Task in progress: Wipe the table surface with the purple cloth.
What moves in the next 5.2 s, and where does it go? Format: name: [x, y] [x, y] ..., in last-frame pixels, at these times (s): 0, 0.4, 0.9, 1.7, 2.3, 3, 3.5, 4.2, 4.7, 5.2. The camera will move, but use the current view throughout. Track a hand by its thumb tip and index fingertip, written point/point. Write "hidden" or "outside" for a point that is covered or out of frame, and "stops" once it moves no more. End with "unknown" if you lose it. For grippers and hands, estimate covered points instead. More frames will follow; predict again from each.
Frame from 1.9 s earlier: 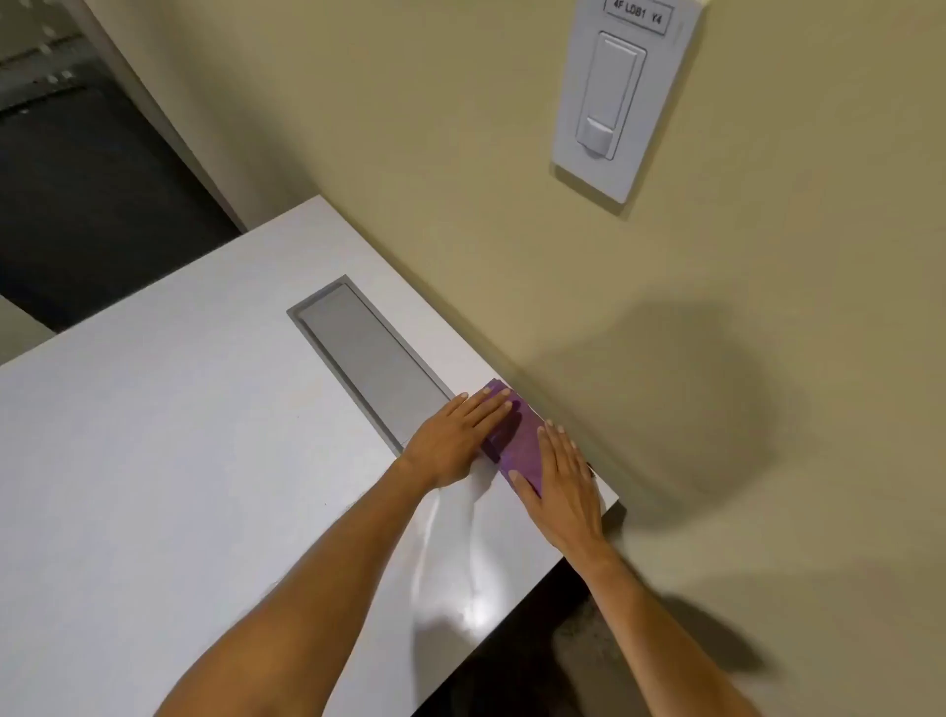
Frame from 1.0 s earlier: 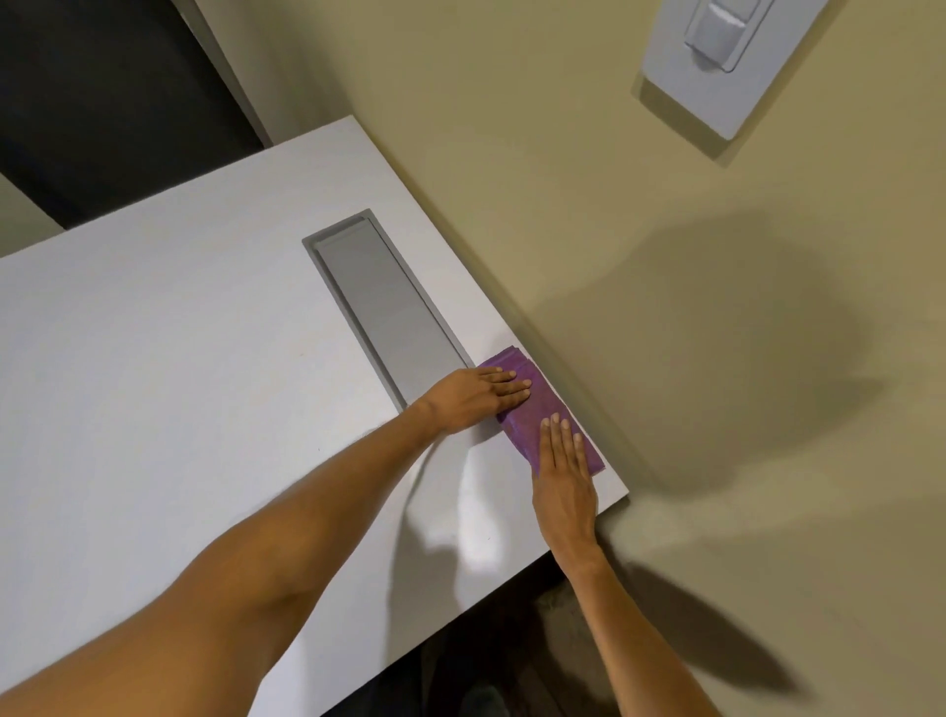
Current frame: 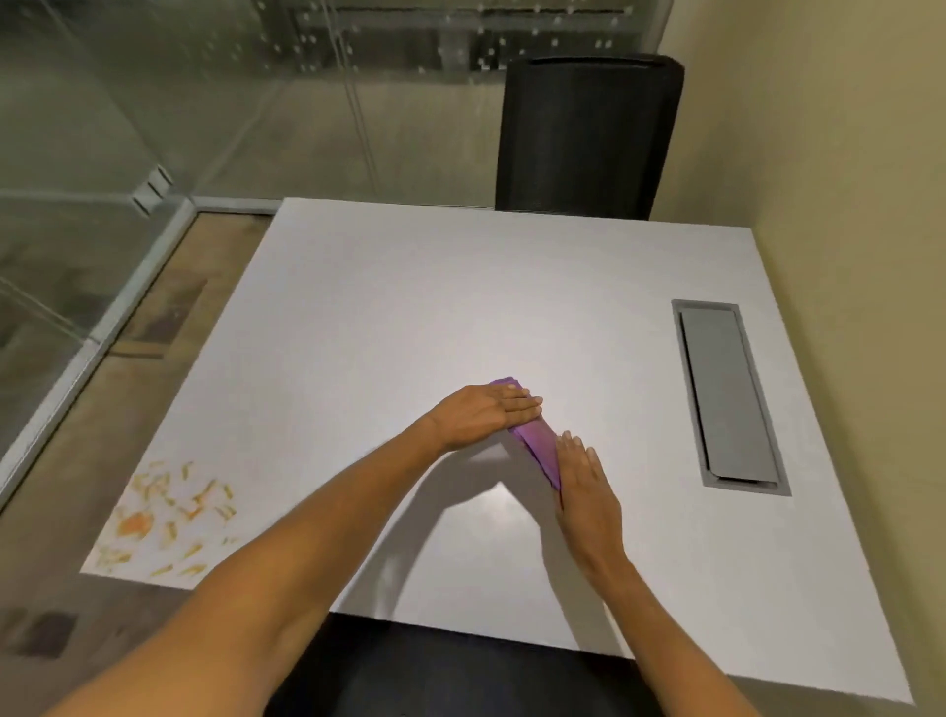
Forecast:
purple cloth: [537, 436] [376, 447] [311, 488] [267, 522] [277, 517] [277, 521] [285, 524] [283, 525] [249, 528] [213, 524]
left hand: [494, 412]/[534, 404] [329, 413]/[367, 411] [295, 462]/[330, 459] [223, 471]/[270, 457] [125, 547]/[131, 525] [48, 509]/[51, 484] [73, 487]/[83, 462] [70, 479]/[73, 452] [54, 478]/[67, 451] [46, 477]/[61, 450]
right hand: [571, 484]/[563, 436] [400, 483]/[398, 440] [299, 530]/[314, 511] [259, 518]/[280, 529] [232, 519]/[294, 484] [249, 517]/[297, 486] [265, 515]/[301, 487] [268, 515]/[301, 492] [240, 518]/[266, 494] [200, 513]/[229, 491]

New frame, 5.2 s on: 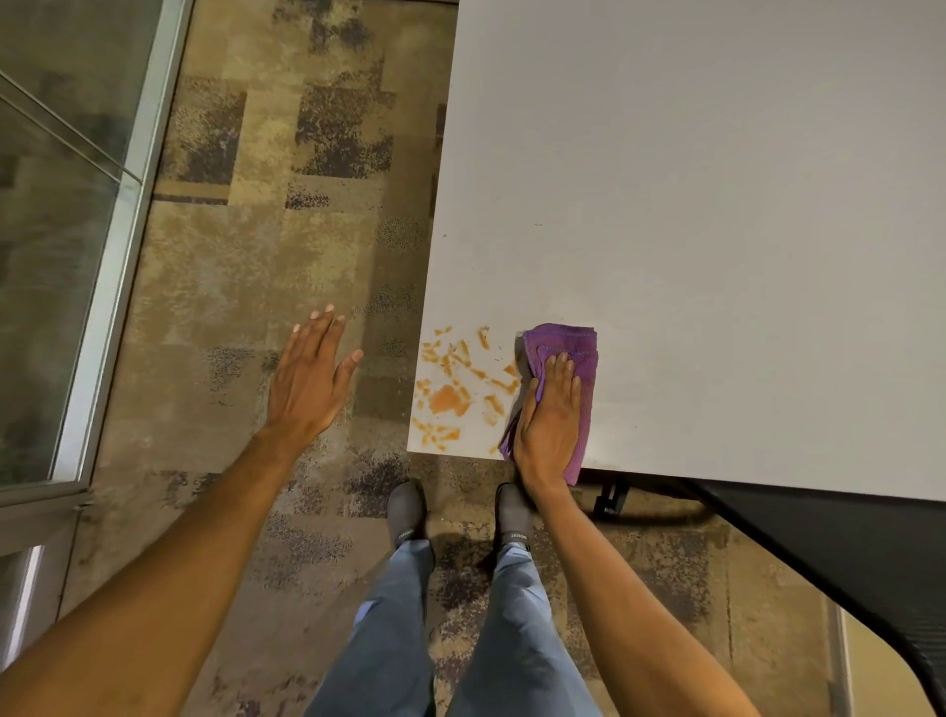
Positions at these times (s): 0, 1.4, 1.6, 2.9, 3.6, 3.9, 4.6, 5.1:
purple cloth: [554, 398] [511, 374] [608, 368] [474, 325] [432, 380] [433, 409] [432, 462] [679, 410]
left hand: [353, 352]/[335, 319] [311, 345]/[299, 314] [327, 345]/[314, 315] [361, 327]/[348, 295] [356, 333]/[343, 303] [340, 340]/[325, 307] [356, 343]/[341, 312] [376, 348]/[361, 319]
right hand: [536, 387]/[558, 361] [538, 367]/[537, 350] [635, 354]/[628, 341] [458, 316]/[470, 288] [410, 392]/[405, 358] [408, 419]/[399, 391] [429, 450]/[414, 436] [708, 391]/[677, 392]

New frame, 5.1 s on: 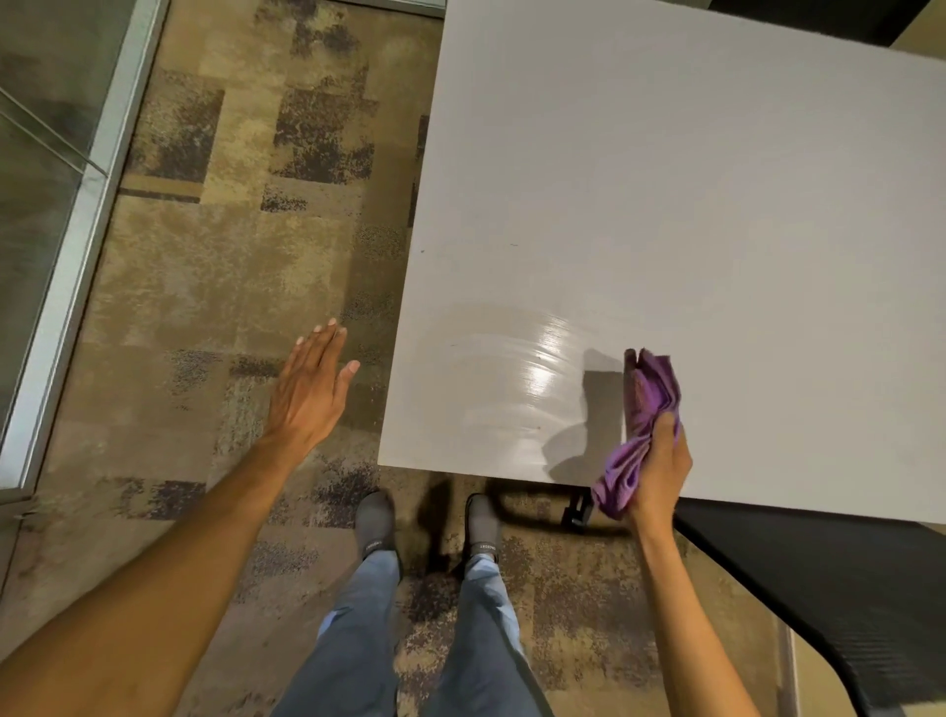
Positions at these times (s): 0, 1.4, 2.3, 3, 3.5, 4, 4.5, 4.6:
purple cloth: [640, 430] [430, 390] [619, 399] [554, 376] [451, 378] [370, 418] [387, 309] [389, 281]
left hand: [349, 361]/[335, 332] [326, 368]/[313, 338] [335, 379]/[321, 350] [338, 379]/[326, 352] [312, 377]/[299, 347] [283, 375]/[270, 347] [262, 402]/[252, 380] [259, 406]/[250, 385]
right hand: [667, 413]/[639, 413] [409, 385]/[414, 356] [644, 394]/[643, 393] [549, 360]/[572, 341] [429, 371]/[452, 342] [354, 409]/[370, 380] [397, 280]/[389, 303] [395, 252]/[392, 277]

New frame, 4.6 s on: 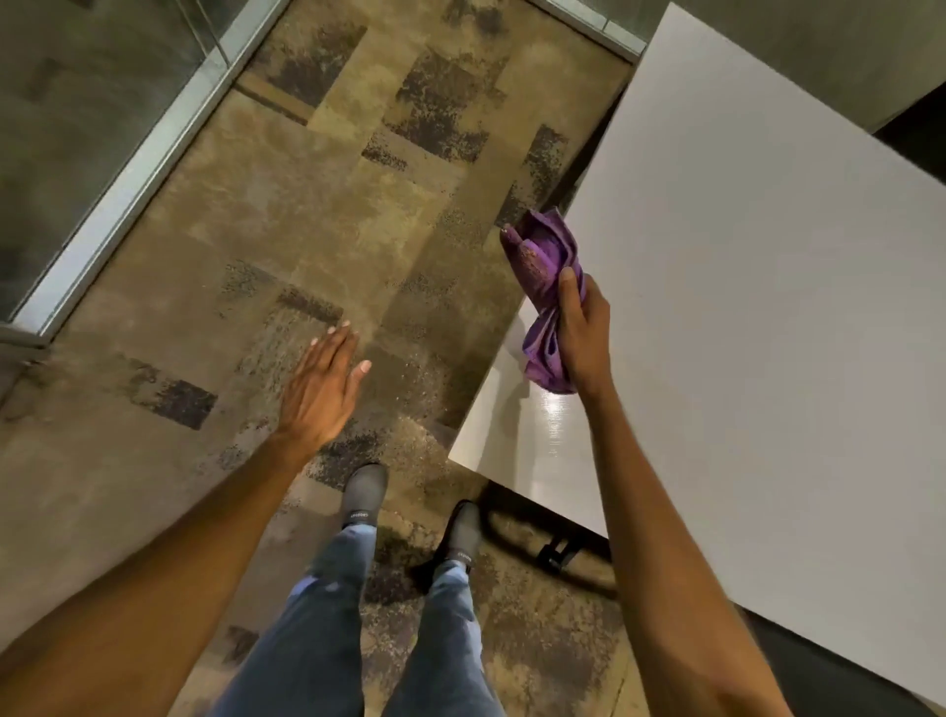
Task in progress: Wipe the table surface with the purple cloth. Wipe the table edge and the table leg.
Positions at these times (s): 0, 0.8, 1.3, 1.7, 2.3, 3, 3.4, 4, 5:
purple cloth: [547, 296] [502, 302] [483, 344] [453, 398] [435, 458] [510, 488] [542, 511] [635, 559] [437, 510]
left hand: [363, 362]/[351, 335] [356, 419]/[351, 394] [346, 425]/[340, 401] [339, 428]/[335, 401] [328, 450]/[326, 423] [327, 481]/[315, 452] [406, 545]/[392, 514] [474, 641]/[464, 605] [473, 669]/[465, 633]
right hand: [568, 272]/[549, 292] [487, 286]/[499, 294] [464, 328]/[478, 337] [437, 383]/[454, 391] [404, 446]/[425, 445] [483, 527]/[481, 512] [516, 581]/[530, 568] [600, 589]/[604, 584] [421, 514]/[420, 501]

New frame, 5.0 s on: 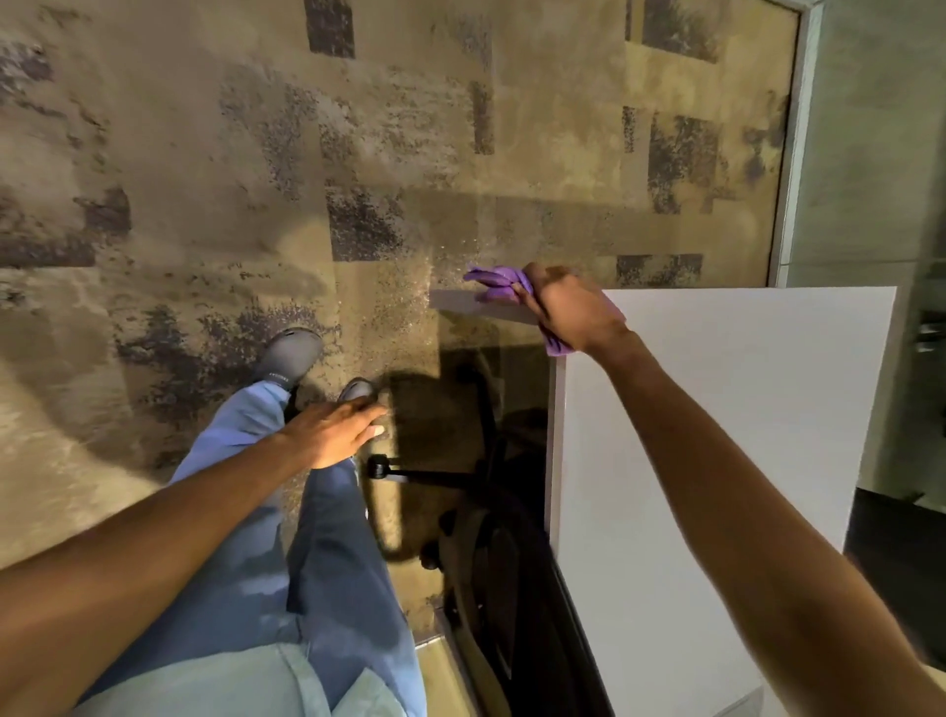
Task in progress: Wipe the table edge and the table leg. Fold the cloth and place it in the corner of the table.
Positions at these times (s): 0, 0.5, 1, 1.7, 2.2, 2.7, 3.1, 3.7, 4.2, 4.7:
purple cloth: [535, 303] [569, 352] [560, 461] [598, 498] [629, 525] [653, 496] [649, 501] [641, 508] [637, 495] [632, 482]
left hand: [375, 426]/[387, 403] [361, 433]/[367, 413] [348, 428]/[354, 405] [375, 432]/[384, 411] [491, 423]/[500, 405] [755, 430]/[644, 460] [666, 525]/[644, 470] [646, 517]/[635, 489] [681, 543]/[630, 492] [650, 513]/[620, 472]
right hand: [528, 290]/[532, 285] [533, 375]/[535, 353] [532, 463]/[535, 455] [634, 492]/[609, 500] [684, 531]/[631, 516] [703, 527]/[679, 494] [642, 536]/[670, 500] [648, 508]/[637, 545] [652, 514]/[602, 488] [639, 498]/[624, 475]

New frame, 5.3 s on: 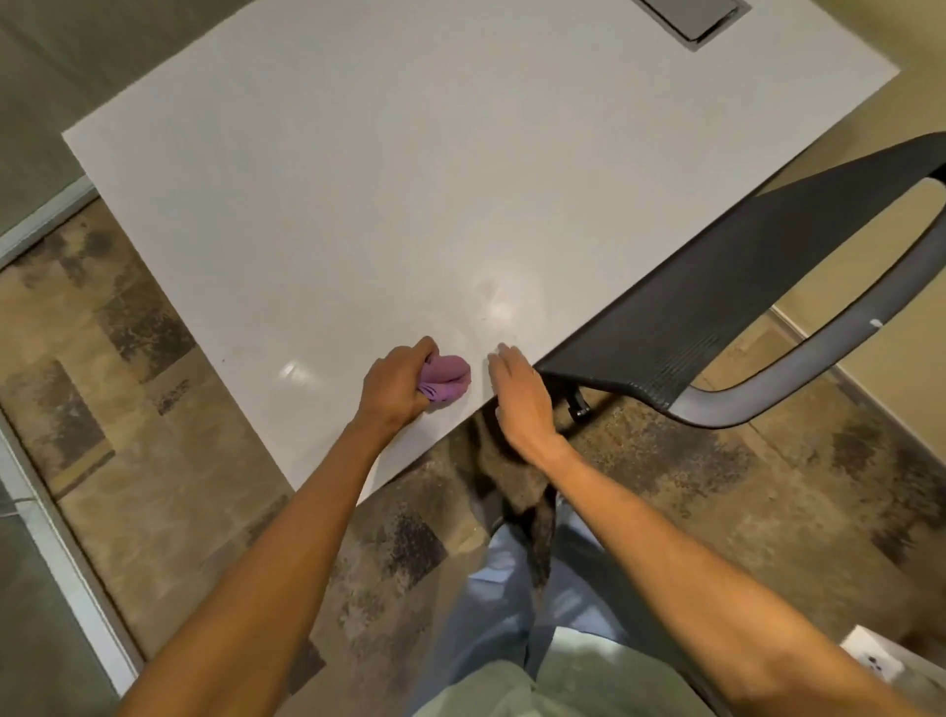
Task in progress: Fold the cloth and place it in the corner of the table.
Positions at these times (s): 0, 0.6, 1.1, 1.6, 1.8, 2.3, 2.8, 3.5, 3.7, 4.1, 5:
purple cloth: [440, 378] [474, 385] [469, 390] [447, 412] [433, 422] [390, 454] [335, 496] [313, 468] [325, 442] [332, 394] [502, 206]
left hand: [445, 385]/[435, 369] [478, 392]/[491, 370] [464, 419]/[481, 391] [447, 434]/[464, 419] [435, 441]/[452, 431] [395, 467]/[410, 466] [341, 499]/[355, 504] [299, 495]/[322, 461] [333, 452]/[317, 413] [344, 395]/[327, 360] [433, 162]/[415, 150]
right hand: [512, 391]/[500, 349] [499, 345]/[503, 309] [468, 338]/[489, 294] [470, 336]/[488, 292] [470, 337]/[488, 292] [470, 336]/[488, 291] [469, 337]/[488, 291] [447, 336]/[469, 296] [411, 362]/[432, 341] [361, 340]/[351, 366] [572, 169]/[571, 141]

